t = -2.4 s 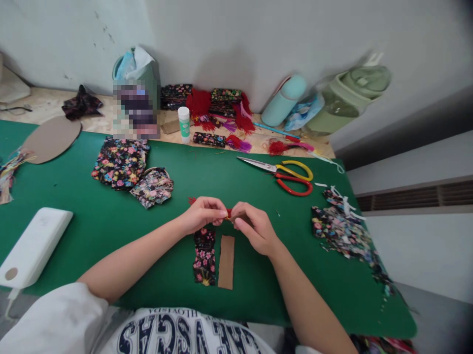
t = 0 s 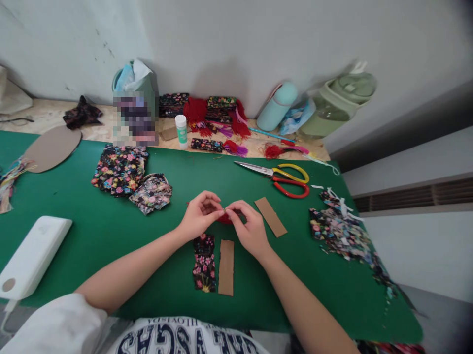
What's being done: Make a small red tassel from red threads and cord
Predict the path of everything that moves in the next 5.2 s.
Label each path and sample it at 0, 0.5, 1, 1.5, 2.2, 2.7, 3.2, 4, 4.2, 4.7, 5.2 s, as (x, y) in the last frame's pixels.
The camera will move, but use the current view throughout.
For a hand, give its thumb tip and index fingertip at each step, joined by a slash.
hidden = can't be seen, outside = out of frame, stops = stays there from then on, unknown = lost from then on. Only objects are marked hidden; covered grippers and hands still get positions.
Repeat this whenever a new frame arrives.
left hand: (228, 212)/(218, 202) (230, 218)/(220, 205) (226, 213)/(216, 203) (227, 212)/(213, 202) (227, 210)/(216, 202) (227, 208)/(224, 209) stops

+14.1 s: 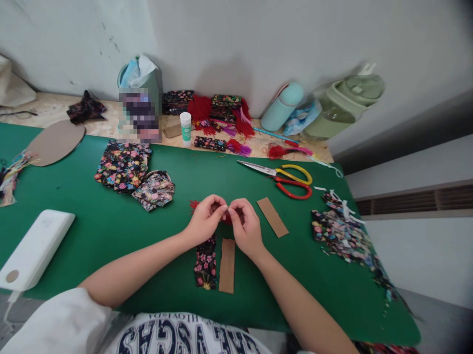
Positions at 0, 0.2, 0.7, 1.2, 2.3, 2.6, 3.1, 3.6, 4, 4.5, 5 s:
thin red cord with small bead: (228, 207) (227, 207) (228, 207) (228, 206) (214, 194) (213, 197) (213, 198) (219, 201) (227, 205) (220, 202) (225, 202)
left hand: (230, 205)/(225, 208) (230, 203)/(225, 207) (231, 205)/(227, 208) (231, 207)/(223, 201) (218, 192)/(204, 184) (216, 196)/(203, 186) (216, 195)/(205, 188) (222, 201)/(215, 192) (227, 206)/(224, 195) (219, 200)/(216, 189) (226, 205)/(225, 197)
right hand: (232, 208)/(230, 212) (231, 207)/(230, 212) (232, 207)/(231, 211) (233, 205)/(231, 209) (247, 205)/(242, 209) (244, 208)/(239, 209) (242, 208)/(240, 211) (237, 203)/(236, 208) (236, 199)/(242, 204) (234, 201)/(240, 194) (229, 198)/(236, 194)

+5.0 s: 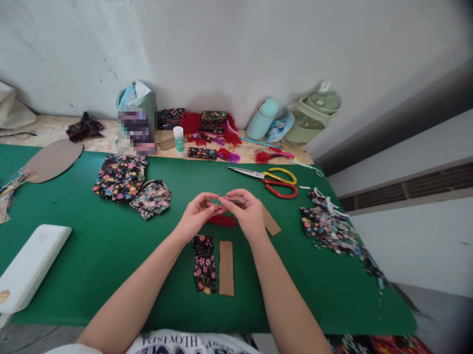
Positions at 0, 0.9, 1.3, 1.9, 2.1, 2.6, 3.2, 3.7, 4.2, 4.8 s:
left hand: (219, 205)/(218, 199) (215, 203)/(207, 194) (216, 204)/(208, 195) (214, 203)/(206, 195) (214, 203)/(206, 195) (215, 206)/(208, 199) (216, 209)/(210, 200) (212, 208)/(210, 200) (211, 209)/(214, 201) (218, 206)/(210, 199)
right hand: (222, 200)/(228, 196) (232, 201)/(237, 193) (211, 211)/(217, 201) (213, 209)/(218, 202) (212, 209)/(217, 202) (212, 207)/(218, 203) (212, 208)/(217, 201) (211, 208)/(211, 205) (215, 206)/(214, 208) (224, 201)/(220, 200)

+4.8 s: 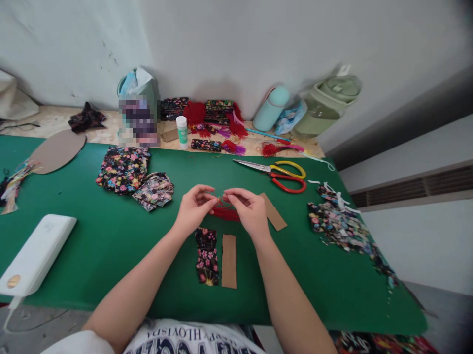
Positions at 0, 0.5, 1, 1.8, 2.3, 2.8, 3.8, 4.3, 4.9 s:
left hand: (222, 200)/(214, 192) (219, 197)/(214, 191) (215, 195)/(212, 189) (206, 193)/(207, 186) (207, 194)/(207, 186) (209, 190)/(203, 184) (220, 196)/(206, 195) (226, 203)/(213, 200) (225, 203)/(218, 200)
right hand: (228, 194)/(225, 193) (220, 201)/(220, 200) (219, 202)/(217, 202) (216, 207)/(213, 207) (215, 208)/(212, 209) (216, 207)/(217, 210) (218, 197)/(217, 195) (221, 195)/(222, 201) (222, 195)/(222, 200)

